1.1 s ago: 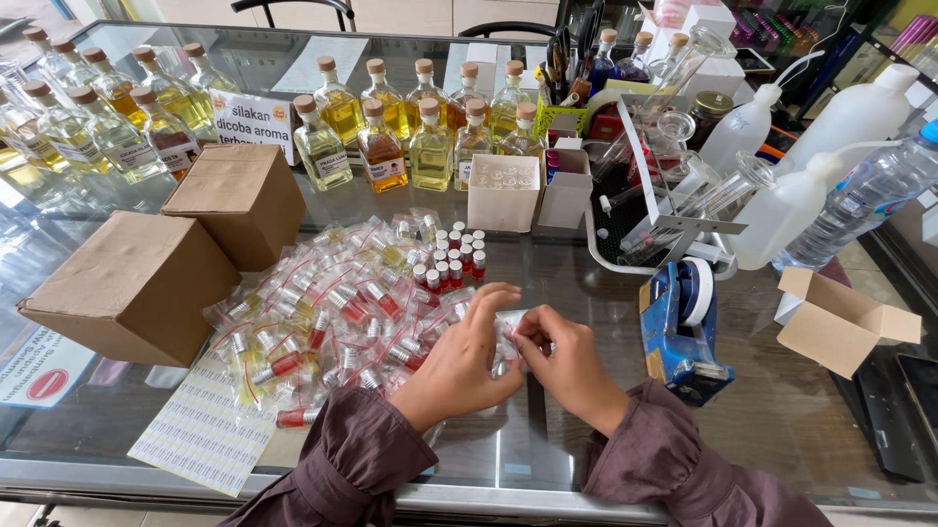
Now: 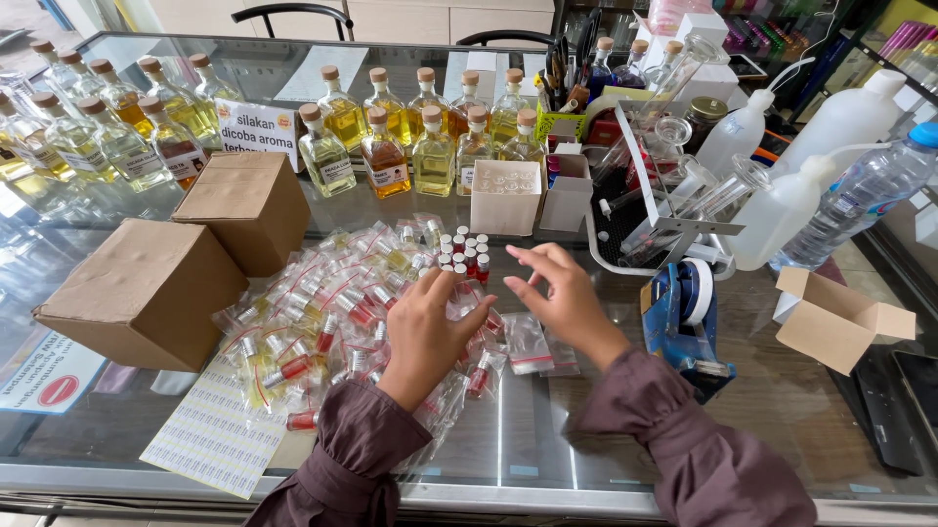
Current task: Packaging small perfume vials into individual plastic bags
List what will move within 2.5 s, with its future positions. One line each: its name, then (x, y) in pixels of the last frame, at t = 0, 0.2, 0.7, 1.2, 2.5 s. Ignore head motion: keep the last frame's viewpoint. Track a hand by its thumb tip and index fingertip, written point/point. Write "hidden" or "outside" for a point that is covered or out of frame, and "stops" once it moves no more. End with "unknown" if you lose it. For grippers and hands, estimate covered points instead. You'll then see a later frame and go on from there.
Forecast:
small clear zip bag: (466, 306) (461, 301) (472, 310) (494, 323) hidden
red perfume vial with white cap: (482, 268) (482, 268) (518, 259) (507, 306) hidden
left hand: (491, 303)/(459, 287) (484, 296)/(454, 286) (499, 314)/(470, 298) (522, 343)/(501, 317) (431, 291)/(408, 280)
right hand: (510, 281)/(509, 253) (486, 282)/(483, 256) (532, 259)/(543, 250) (509, 307)/(513, 303) (537, 329)/(536, 328)

